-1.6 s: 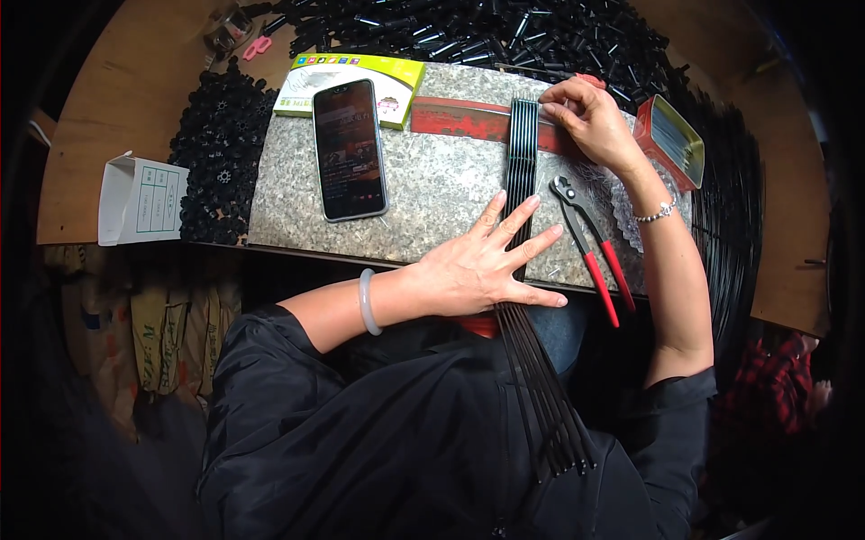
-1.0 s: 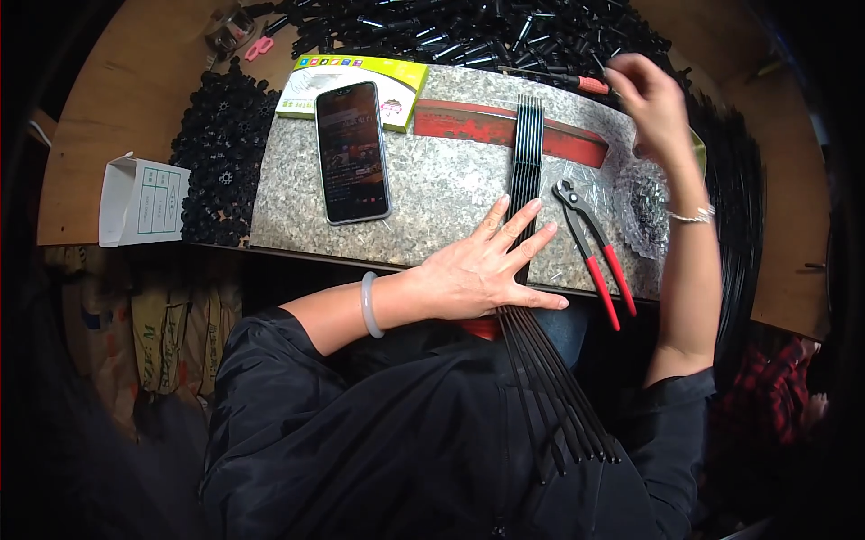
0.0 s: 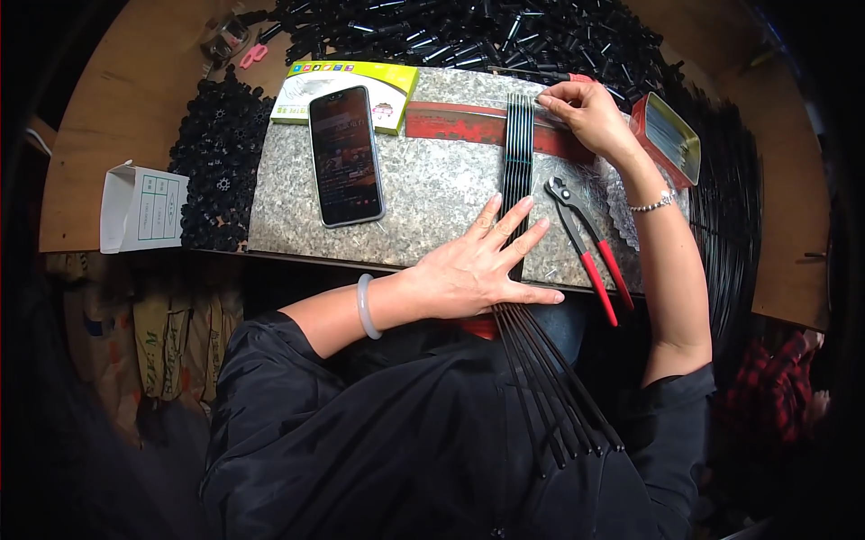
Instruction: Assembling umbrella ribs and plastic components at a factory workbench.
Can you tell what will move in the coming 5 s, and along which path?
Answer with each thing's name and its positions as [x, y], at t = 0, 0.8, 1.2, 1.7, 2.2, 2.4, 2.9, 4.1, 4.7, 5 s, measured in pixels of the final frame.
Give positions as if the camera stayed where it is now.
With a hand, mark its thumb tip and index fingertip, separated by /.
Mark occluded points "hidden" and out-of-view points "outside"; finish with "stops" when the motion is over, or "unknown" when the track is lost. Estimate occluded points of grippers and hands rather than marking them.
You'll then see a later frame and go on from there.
bundle of black umbrella ribs: [515, 220] [514, 218] [514, 217] [515, 217] [514, 218] [513, 217] [514, 212] [557, 253] [548, 253] [545, 254]
thin metal wire: hidden hidden hidden hidden hidden hidden hidden [637, 371] [624, 381] [599, 386]
right hand: [542, 98]/[543, 100] [539, 98]/[544, 102] [536, 98]/[539, 101] [535, 98]/[528, 94] [534, 97]/[525, 95] [540, 80]/[527, 68] [657, 137]/[661, 133] [657, 378]/[670, 382] [643, 386]/[651, 381] [637, 391]/[642, 385]

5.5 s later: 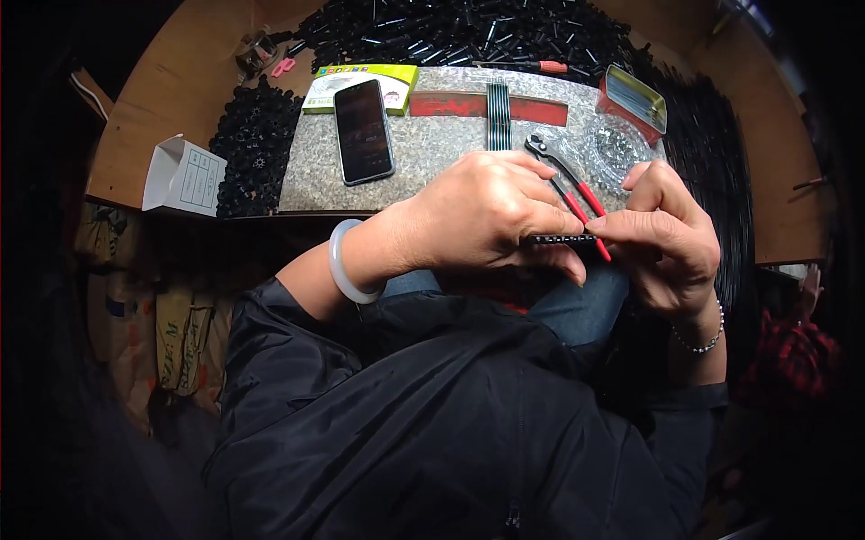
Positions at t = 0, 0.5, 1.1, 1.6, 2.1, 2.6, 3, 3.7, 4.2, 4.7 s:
bundle of black umbrella ribs: [500, 138] [497, 137] [640, 312] [292, 93] [547, 273] [518, 385] [525, 352] [539, 340] [521, 353] [502, 382]
black plastic umbrella runner: hidden hidden hidden hidden hidden hidden hidden hidden [466, 96] [458, 245]
slim black tube: hidden hidden hidden hidden hidden hidden hidden hidden [491, 95] [478, 235]
thin metal wire: hidden hidden [781, 401] hidden hidden hidden [562, 234] [573, 231] [563, 240] [543, 266]
thin metal wire: [557, 238] [552, 240] hidden hidden [614, 146] [575, 202] [559, 224] [571, 221] [552, 226] [539, 256]
left hand: [559, 281]/[579, 229] [533, 289]/[586, 219] [553, 290]/[565, 230] [535, 267]/[527, 254] [623, 278]/[603, 114] [564, 282]/[596, 223] [396, 47]/[399, 32] [522, 64]/[501, 50] [502, 100]/[508, 94] [483, 239]/[509, 237]
right hand: [599, 248]/[590, 219] [636, 310]/[685, 133] [730, 351]/[701, 347] [529, 285]/[536, 257] [499, 279]/[491, 279] [545, 265]/[532, 265] [560, 244]/[530, 262] [574, 240]/[545, 255] [560, 255]/[535, 260] [527, 292]/[512, 284]

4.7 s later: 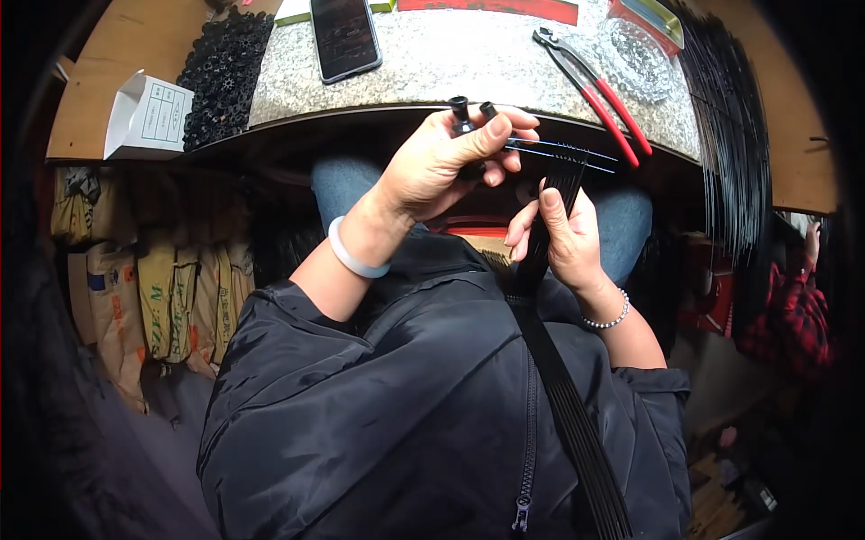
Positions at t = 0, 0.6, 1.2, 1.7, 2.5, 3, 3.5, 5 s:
black plastic umbrella runner: [464, 126] [481, 115] [480, 114] [482, 118] [472, 124] [465, 141] [478, 143] [523, 68]
slim black tube: [489, 113] [527, 123] [529, 120] [537, 126] [538, 130] [541, 131] [542, 141] [540, 129]
left hand: [497, 113]/[526, 120] [524, 114]/[544, 123] [524, 117]/[544, 117] [536, 125]/[554, 127] [526, 129]/[544, 120] [524, 150]/[537, 127] [537, 161]/[544, 138] [528, 55]/[560, 68]
right hand: [551, 187]/[529, 183] [545, 193]/[524, 191] [542, 188]/[522, 186] [544, 185]/[522, 184] [541, 182]/[521, 181] [539, 184]/[522, 171] [553, 185]/[517, 185] [558, 166]/[517, 224]

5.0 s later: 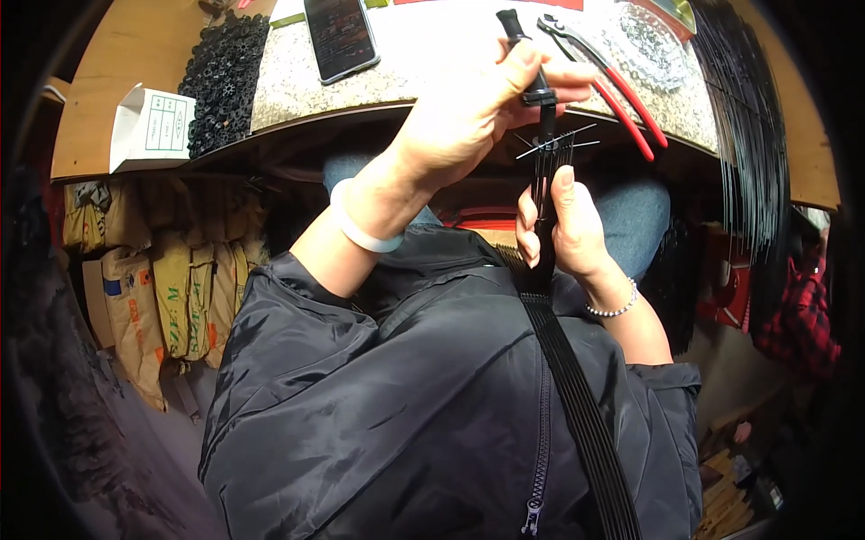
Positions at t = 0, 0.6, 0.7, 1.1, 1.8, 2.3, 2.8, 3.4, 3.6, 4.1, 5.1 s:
bundle of black umbrella ribs: [537, 300] [537, 298] [537, 298] [539, 296] [540, 295] [536, 294] [532, 293] [535, 295] [534, 295] [533, 294] [557, 141]
black plastic umbrella runner: [524, 61] [542, 83] [543, 81] [549, 86] [542, 93] [560, 98] [566, 102] [568, 100] [569, 100] [575, 105] [551, 9]
thin metal wire: [565, 146] [568, 143] [569, 144] [578, 143] [579, 148] [588, 146] [587, 147] [589, 143] [588, 143] hidden hidden
thin metal wire: [556, 140] [556, 137] [555, 137] [560, 136] [558, 141] [564, 145] [565, 150] [564, 146] [563, 147] [568, 154] hidden
left hand: [527, 47]/[565, 59] [549, 79]/[566, 77] [547, 80]/[565, 70] [551, 96]/[568, 97] [550, 121]/[557, 125] [557, 164]/[568, 118] [554, 166]/[576, 126] [550, 160]/[574, 124] [551, 162]/[577, 125] [551, 163]/[574, 118] [517, 35]/[575, 39]
right hand: [567, 163]/[527, 224] [566, 160]/[527, 216] [566, 160]/[526, 216] [567, 162]/[524, 216] [572, 165]/[528, 223] [580, 168]/[536, 220] [584, 172]/[538, 224] [585, 169]/[537, 225] [587, 171]/[541, 224] [589, 176]/[543, 232] [574, 93]/[528, 149]

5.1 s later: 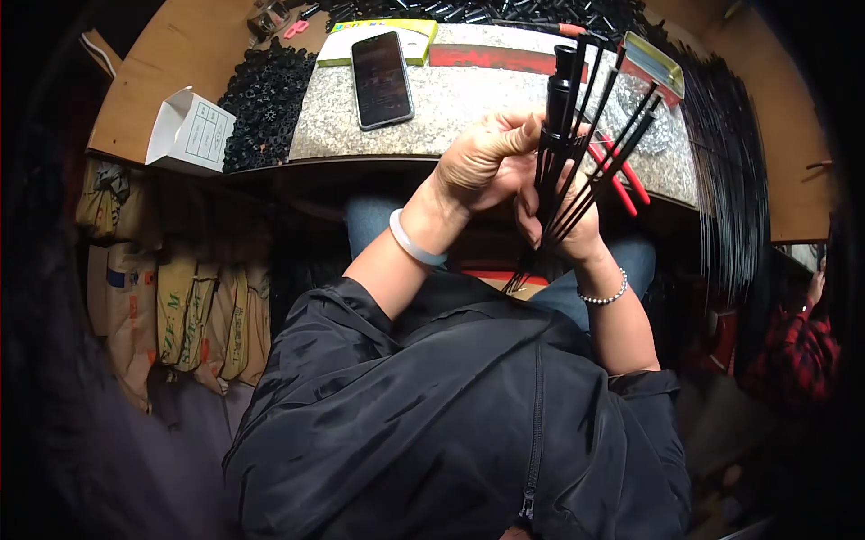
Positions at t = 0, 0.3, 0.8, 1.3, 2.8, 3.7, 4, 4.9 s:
bundle of black umbrella ribs: [554, 202] [555, 192] [526, 215] [527, 217] [520, 218] [522, 217] [525, 216] [477, 137]
black plastic umbrella runner: [560, 97] [568, 116] [555, 111] [554, 117] [531, 113] [536, 120] [543, 131] [508, 112]
thin metal wire: hidden hidden [576, 169] hidden hidden [553, 165] hidden hidden
left hand: [532, 119]/[575, 120] [554, 174]/[555, 130] [548, 155]/[551, 138] [541, 163]/[545, 136] [537, 160]/[538, 130] [530, 168]/[545, 134] [530, 175]/[549, 146] [540, 150]/[552, 125]
right hand: [570, 165]/[531, 208] [575, 168]/[521, 169] [557, 182]/[548, 172] [545, 174]/[534, 174] [539, 175]/[533, 167] [543, 175]/[528, 159] [551, 182]/[536, 189] [498, 220]/[566, 121]

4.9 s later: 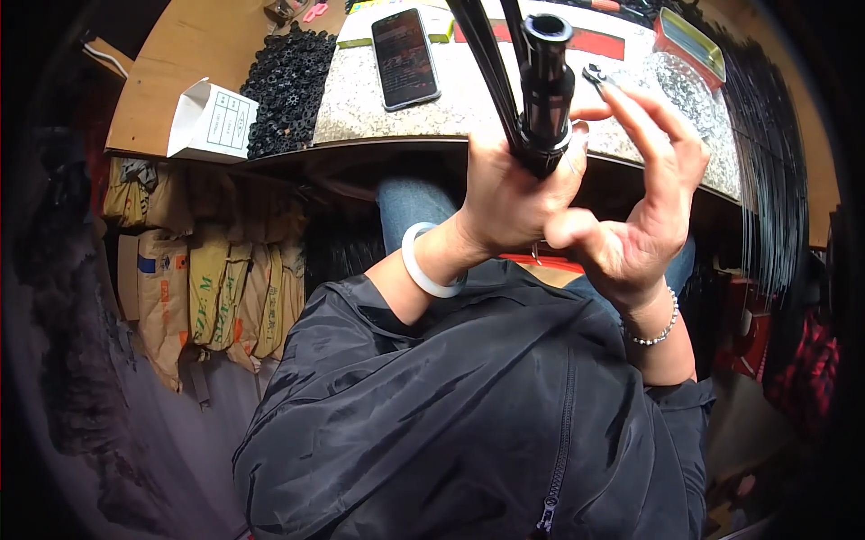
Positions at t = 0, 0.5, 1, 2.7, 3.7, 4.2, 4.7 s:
bundle of black umbrella ribs: [511, 115] [507, 119] [455, 101] [513, 113] [541, 120] [551, 119] [564, 119]
red-handled pincers: [608, 89] [608, 89] [631, 117] [616, 250] [654, 206] [665, 114] [718, 128]
black plastic umbrella runner: [545, 88] [542, 89] [481, 75] [546, 94] [589, 101] [591, 113] [607, 112]
left hand: [580, 131]/[593, 103] [575, 135]/[592, 116] [540, 121]/[552, 93] [572, 147]/[594, 140] [573, 165]/[600, 156] [604, 176]/[626, 131] [606, 174]/[618, 150]
right hand: [533, 210]/[609, 99] [586, 182]/[600, 182] [645, 149]/[660, 144] [630, 329]/[620, 275] [675, 249]/[691, 226] [578, 185]/[590, 154] [606, 182]/[627, 144]

